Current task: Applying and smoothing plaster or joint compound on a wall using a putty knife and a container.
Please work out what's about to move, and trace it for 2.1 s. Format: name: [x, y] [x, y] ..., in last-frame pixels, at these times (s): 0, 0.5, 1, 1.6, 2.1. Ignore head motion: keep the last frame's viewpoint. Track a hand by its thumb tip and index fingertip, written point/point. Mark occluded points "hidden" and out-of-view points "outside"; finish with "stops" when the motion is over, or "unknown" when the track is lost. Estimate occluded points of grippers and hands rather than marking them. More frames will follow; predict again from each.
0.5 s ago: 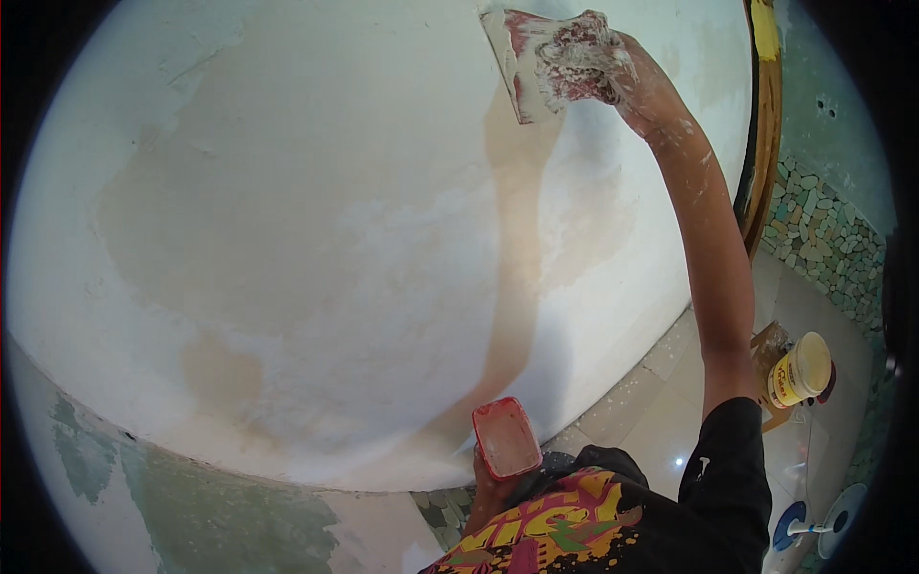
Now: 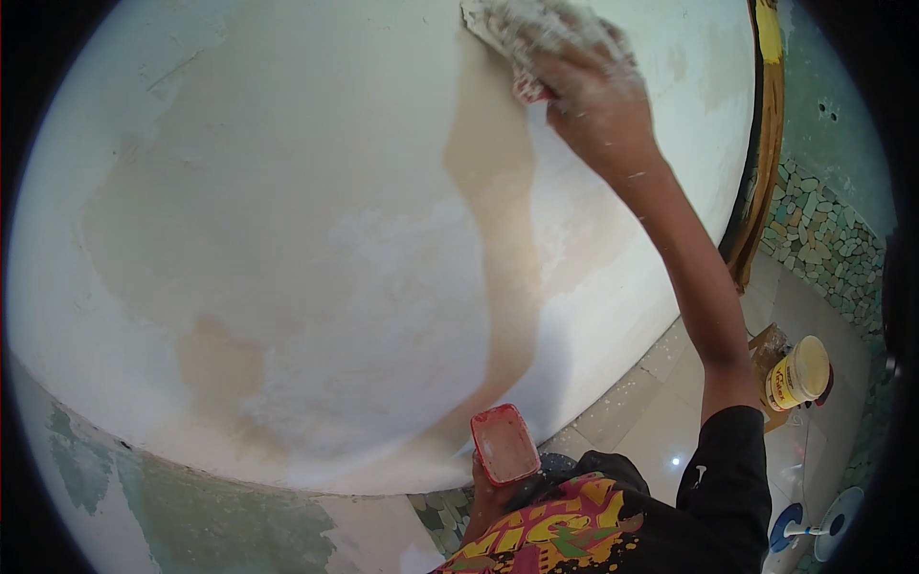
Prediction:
plaster-covered red putty knife: [505, 36] [545, 90] [470, 60] [424, 96] outside
red rectangular plastic container: [504, 443] [513, 437] [520, 442] [532, 438] [527, 439]
left hand: [474, 450]/[506, 433] [484, 439]/[516, 422] [490, 445]/[521, 431] [500, 437]/[532, 421] [496, 443]/[526, 426]
right hand: [555, 76]/[524, 44] [594, 120]/[553, 85] [503, 113]/[474, 67] [492, 123]/[451, 90] [526, 14]/outside

